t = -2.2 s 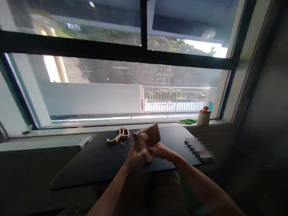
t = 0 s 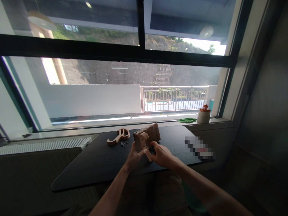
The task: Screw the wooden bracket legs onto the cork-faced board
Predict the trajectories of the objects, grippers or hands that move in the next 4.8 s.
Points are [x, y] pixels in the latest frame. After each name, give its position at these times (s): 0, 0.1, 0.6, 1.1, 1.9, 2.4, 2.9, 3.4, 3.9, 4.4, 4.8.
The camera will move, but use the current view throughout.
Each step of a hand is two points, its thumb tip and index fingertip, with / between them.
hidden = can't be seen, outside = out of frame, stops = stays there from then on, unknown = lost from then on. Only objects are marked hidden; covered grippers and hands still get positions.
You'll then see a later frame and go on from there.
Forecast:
cork-faced board: [149, 134] [148, 134] [149, 134] [149, 134] [149, 135] [144, 132] [146, 131] [136, 126] [135, 135] [140, 135] [133, 134]
curved wooden bracket leg: [145, 146] [144, 146] [144, 146] [144, 146] [143, 147] [144, 146] [145, 139] [148, 139] [150, 142] [152, 146] [148, 142]
dark-handled screwdriver: [152, 149] [149, 148] [148, 148] [149, 148] [152, 149] [151, 150] [150, 145] [154, 146] [162, 142] [161, 141] [155, 147]
left hand: [145, 150]/[141, 142] [145, 150]/[142, 142] [145, 149]/[141, 142] [145, 149]/[142, 143] [143, 140]/[142, 138] [140, 152]/[140, 143] [144, 125]/[142, 128] [141, 140]/[141, 139] [141, 146]/[142, 143] [145, 146]/[144, 143] [142, 147]/[139, 141]
right hand: [150, 153]/[151, 146] [151, 152]/[150, 150] [151, 151]/[149, 152] [148, 149]/[151, 152] [152, 149]/[152, 150] [154, 153]/[152, 153] [152, 147]/[151, 147] [156, 150]/[154, 145] [159, 142]/[157, 143] [158, 142]/[156, 142] [157, 147]/[155, 144]

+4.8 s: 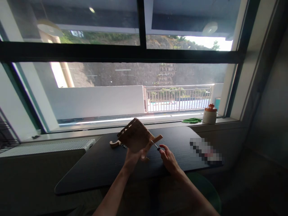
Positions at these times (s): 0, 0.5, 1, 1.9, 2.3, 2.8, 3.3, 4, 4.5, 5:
cork-faced board: [135, 136] [137, 134] [138, 135] [143, 135] [141, 135] stops
right hand: [161, 149]/[159, 146] [162, 151]/[159, 149] [161, 155]/[160, 150] [159, 154]/[161, 159] [159, 154]/[160, 154] [160, 153]/[160, 154] [159, 154]/[159, 152] [160, 153]/[160, 154] [160, 154]/[159, 152] [157, 154]/[158, 150]

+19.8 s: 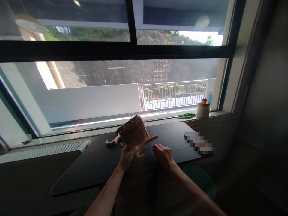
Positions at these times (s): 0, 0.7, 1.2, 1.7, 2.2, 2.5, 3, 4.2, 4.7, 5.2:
right hand: [155, 148]/[156, 150] [156, 147]/[155, 147] [155, 149]/[155, 149] [156, 148]/[155, 148] [155, 148]/[156, 149] [155, 149]/[154, 144] [156, 147]/[155, 147] stops

